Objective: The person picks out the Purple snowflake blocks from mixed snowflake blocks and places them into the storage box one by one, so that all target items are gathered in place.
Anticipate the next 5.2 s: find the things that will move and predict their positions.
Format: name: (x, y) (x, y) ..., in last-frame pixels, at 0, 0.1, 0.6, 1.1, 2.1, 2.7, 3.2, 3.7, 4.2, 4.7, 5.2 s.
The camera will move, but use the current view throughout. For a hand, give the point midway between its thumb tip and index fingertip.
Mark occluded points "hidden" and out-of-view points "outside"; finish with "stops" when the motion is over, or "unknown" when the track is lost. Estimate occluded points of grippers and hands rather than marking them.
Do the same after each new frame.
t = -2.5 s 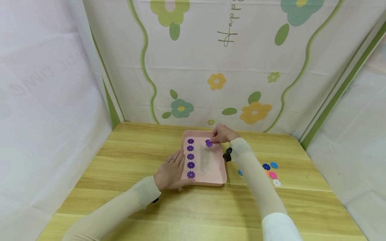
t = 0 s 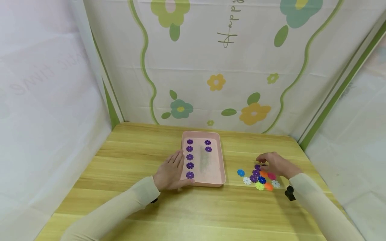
purple snowflake block: (258, 167) (258, 167) (257, 167) (257, 166) (247, 160) (224, 150) (210, 154) (210, 157) stops
right hand: (259, 167) (258, 168) (258, 169) (257, 170) (249, 160) (226, 150) (210, 153) (210, 155) (220, 152) (248, 165) (257, 174)

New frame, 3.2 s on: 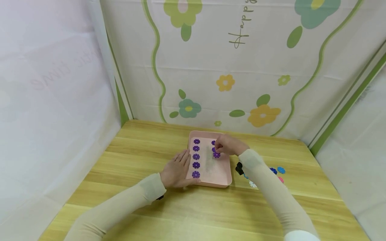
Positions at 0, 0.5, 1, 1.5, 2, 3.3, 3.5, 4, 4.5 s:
purple snowflake block: (262, 176) (262, 176) (262, 176) (262, 176) (262, 176) (259, 173) (254, 168) (232, 160) (218, 164)
right hand: (217, 154) (217, 156) (227, 153) (256, 167) (264, 177) (260, 171) (255, 168) (234, 159) (218, 162)

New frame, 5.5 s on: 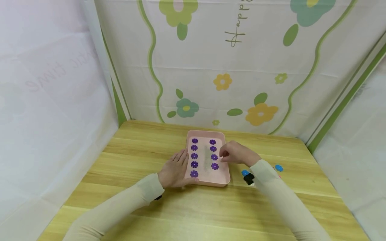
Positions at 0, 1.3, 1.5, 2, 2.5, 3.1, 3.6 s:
purple snowflake block: (258, 181) (258, 181) (256, 181) (257, 178) (255, 173) (235, 160) (219, 167)
right hand: (221, 161) (257, 184) (256, 184) (257, 182) (256, 171) (237, 159) (219, 165)

